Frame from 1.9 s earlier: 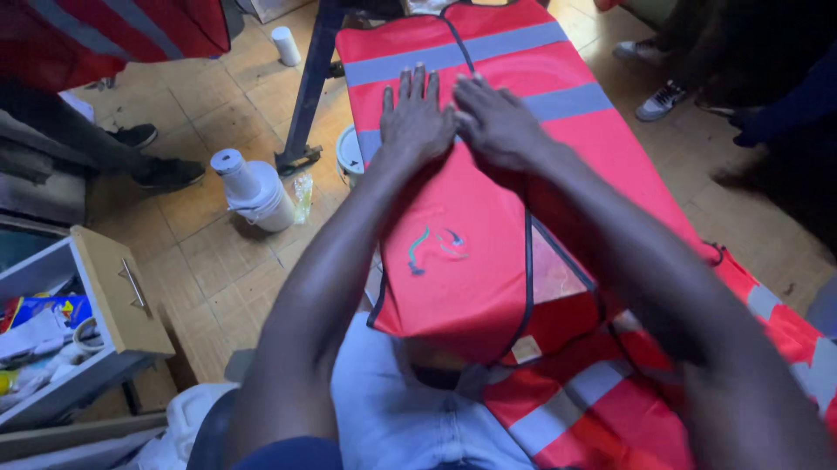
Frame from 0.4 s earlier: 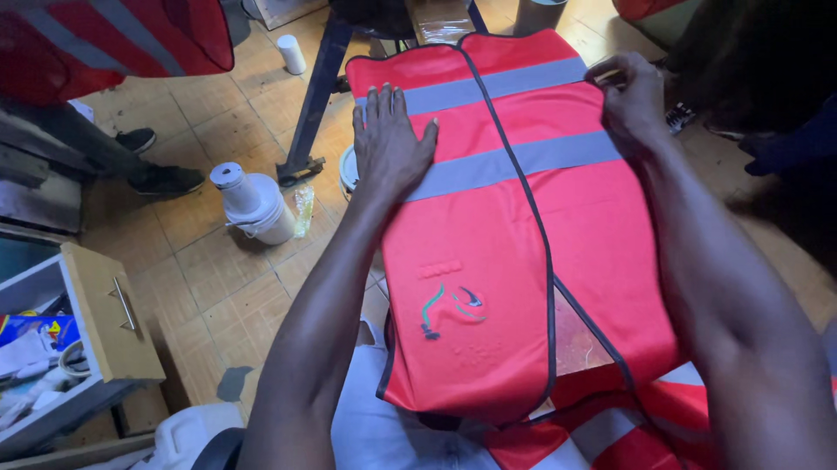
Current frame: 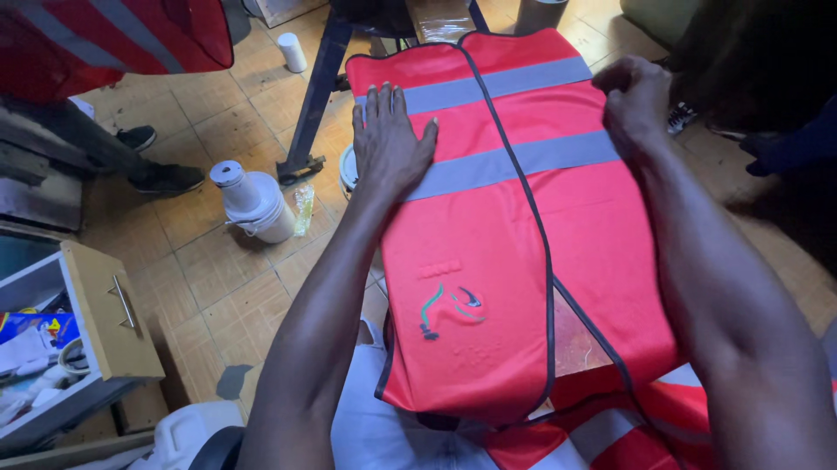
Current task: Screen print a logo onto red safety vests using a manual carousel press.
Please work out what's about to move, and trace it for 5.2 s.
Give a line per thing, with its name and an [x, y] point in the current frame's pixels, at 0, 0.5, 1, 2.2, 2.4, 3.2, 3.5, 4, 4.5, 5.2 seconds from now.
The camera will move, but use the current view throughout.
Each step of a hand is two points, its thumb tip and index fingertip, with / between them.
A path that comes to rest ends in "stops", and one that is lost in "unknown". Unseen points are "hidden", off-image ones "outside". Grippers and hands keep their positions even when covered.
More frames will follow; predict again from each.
red safety vest: [517, 215] [509, 215] [502, 218] [406, 236] [142, 20] stops
red safety vest: [615, 431] [615, 431] [615, 431] [643, 457] [633, 447] [613, 430] outside [534, 421] [489, 320] [480, 262]
carousel screen printing press: [418, 18] [418, 18] [418, 18] [408, 299] [418, 13] stops
left hand: [434, 119]/[396, 87] [430, 118]/[393, 86] [440, 127]/[422, 90] [369, 382]/[391, 376] [486, 401]/[464, 353] [449, 397]/[464, 381] outside/[479, 468] [336, 348]/[303, 335] [296, 241]/[294, 211] [316, 115]/[314, 112]
right hand: [623, 97]/[594, 79] [621, 97]/[595, 79] [507, 107]/[506, 90] [621, 364]/[622, 346] [608, 347]/[595, 324] [661, 345]/[659, 325] [728, 414]/[717, 397] [720, 253]/[721, 249] [650, 210]/[639, 166] [542, 83]/[542, 79]

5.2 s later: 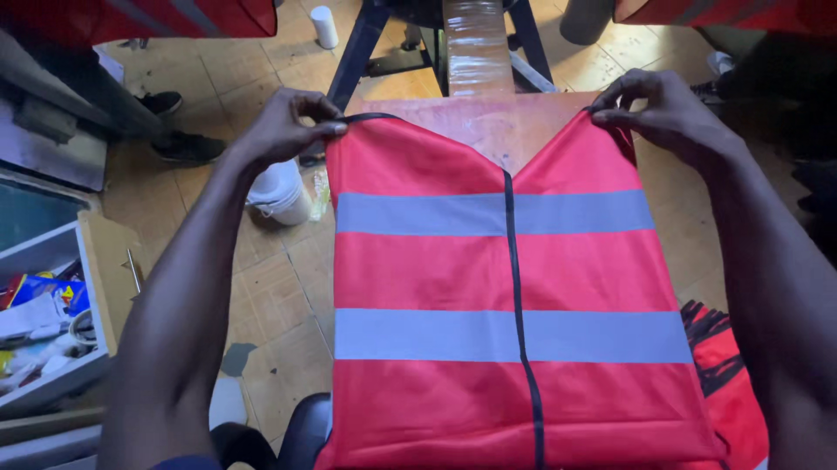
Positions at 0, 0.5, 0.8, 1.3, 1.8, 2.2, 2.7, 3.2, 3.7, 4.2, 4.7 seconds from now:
red safety vest: [504, 300] [508, 265] [512, 257] [495, 247] [511, 243] [506, 236] [510, 236] [520, 237] stops
left hand: [343, 121]/[340, 118] [377, 80]/[367, 83] [379, 70]/[369, 70] [377, 67]/[371, 65] [413, 126]/[396, 94] [411, 144]/[364, 123] [401, 365]/[374, 316] [406, 409]/[368, 354] [404, 408]/[350, 339] [529, 169]/[491, 120] [470, 188]/[440, 133]
right hand: [599, 109]/[599, 104] [550, 54]/[564, 54] [537, 56]/[550, 57] [526, 45]/[533, 39] [619, 74]/[629, 62] [620, 101]/[628, 88] [690, 347]/[705, 292] [750, 395]/[751, 368] [757, 394]/[756, 361] [555, 152]/[556, 113] [552, 152]/[553, 109]

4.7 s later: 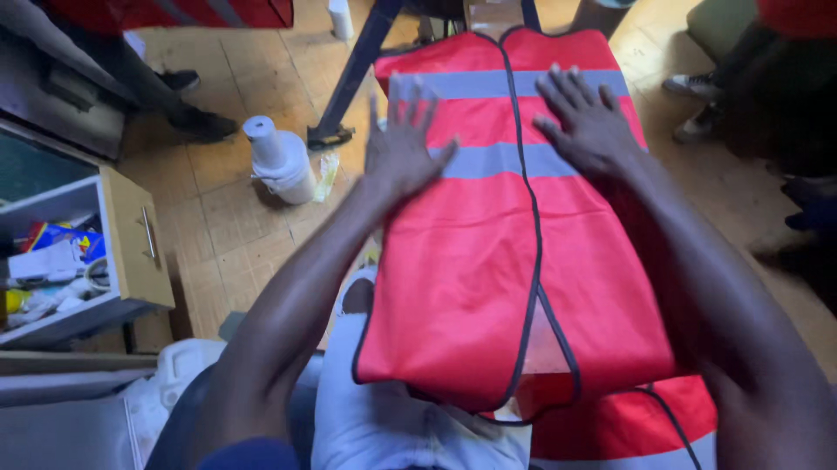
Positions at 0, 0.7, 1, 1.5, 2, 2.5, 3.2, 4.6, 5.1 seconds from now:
red safety vest: [517, 215] [547, 205] [563, 200] [559, 201] [546, 203] [450, 214] outside stops
red safety vest: [628, 431] [628, 431] [628, 431] [628, 431] [628, 431] [628, 431] outside outside [458, 411]
carousel screen printing press: [477, 13] [477, 13] [477, 13] [477, 13] [477, 13] [441, 334] hidden outside outside
left hand: [462, 143]/[439, 95] [500, 365]/[550, 352] [552, 282]/[571, 231] [580, 349]/[590, 278] [555, 395]/[589, 321] outside [580, 419]/[592, 395] [417, 469]/[427, 431] [228, 315]/[230, 314]
right hand: [536, 116]/[540, 81] [598, 326]/[571, 269] [649, 313]/[617, 280] [581, 215]/[591, 207] [554, 208]/[546, 170] [512, 432]/[485, 378] [662, 389]/[662, 377] [699, 462]/[692, 443] [732, 340]/[740, 361]

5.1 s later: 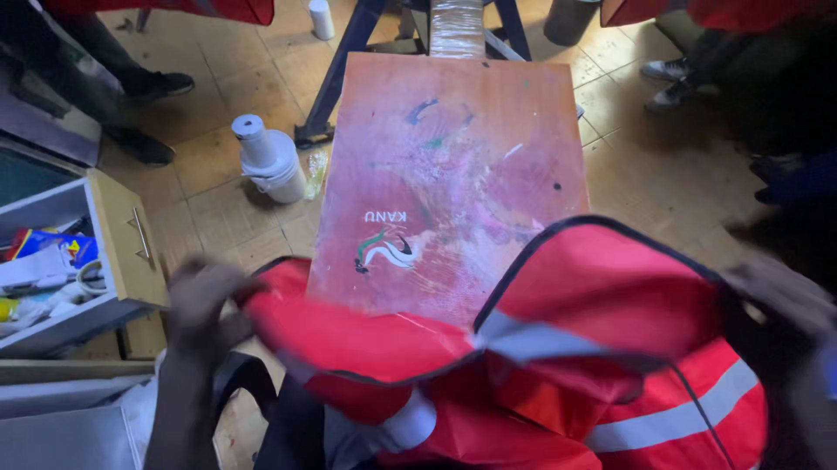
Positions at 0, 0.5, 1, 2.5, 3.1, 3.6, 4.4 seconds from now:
red safety vest: [484, 366] [455, 279] [458, 212] [472, 194] [482, 185] [482, 188] [499, 197]
left hand: [244, 299]/[246, 297] [318, 106]/[311, 115] [313, 44]/[314, 58] [368, 41]/[361, 59] [482, 126]/[471, 76] [465, 313]/[441, 264] [492, 237]/[493, 227]
right hand: [726, 290]/[734, 310] [601, 152]/[609, 165] [598, 65]/[595, 61] [570, 55]/[577, 83] [549, 93]/[560, 58] [517, 254]/[514, 219] [495, 264]/[491, 224]

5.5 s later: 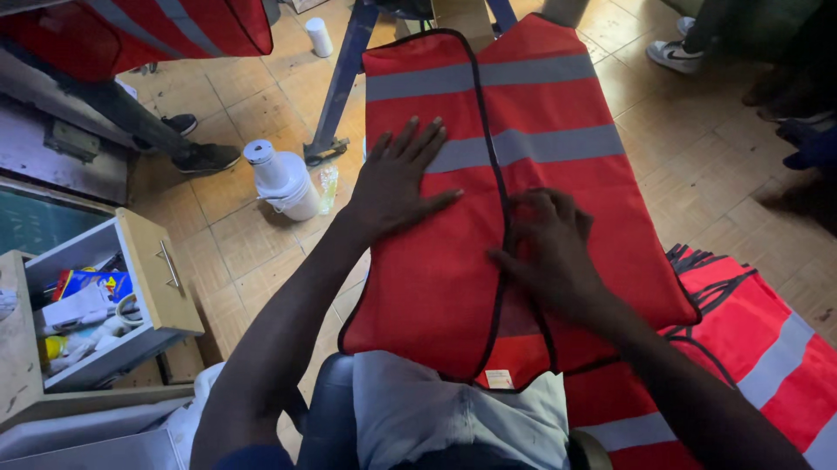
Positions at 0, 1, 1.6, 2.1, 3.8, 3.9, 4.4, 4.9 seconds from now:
red safety vest: [504, 202] [492, 209] [483, 220] [487, 212] [279, 202] [178, 6] stops
red safety vest: [719, 379] [719, 379] [719, 379] [719, 379] [719, 379] [719, 379] [726, 406] [739, 422]
left hand: [459, 197]/[446, 133] [476, 148]/[463, 106] [465, 95]/[453, 62] [458, 142]/[441, 96] [284, 381]/[267, 366] [364, 369]/[362, 352] [612, 356]/[616, 345] [620, 373]/[625, 355]
right hand: [485, 252]/[513, 250] [485, 112]/[486, 77] [483, 69]/[493, 56] [477, 117]/[479, 77] [481, 393]/[469, 378] [492, 386]/[483, 385] [692, 349]/[681, 331] [719, 327]/[720, 322]

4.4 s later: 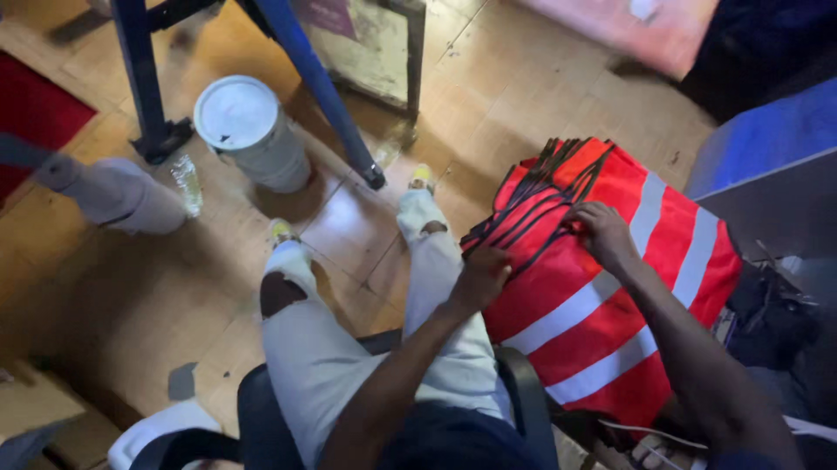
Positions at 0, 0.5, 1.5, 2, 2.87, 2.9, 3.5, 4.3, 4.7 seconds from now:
red safety vest: [608, 281] [622, 289] [564, 348] [442, 301] [386, 129] [385, 128] [351, 98] [367, 107] [361, 129]
left hand: [511, 269]/[512, 257] [522, 281]/[521, 263] [436, 378]/[455, 359] [221, 272]/[228, 281] outside outside/[121, 3] [352, 72]/[314, 18] [269, 46]/[246, 20] [107, 21]/[136, 50]
right hand: [575, 236]/[563, 223] [592, 208]/[592, 203] [657, 236]/[649, 224] [615, 58]/[614, 52] outside outside outside outside [465, 68]/[474, 65]

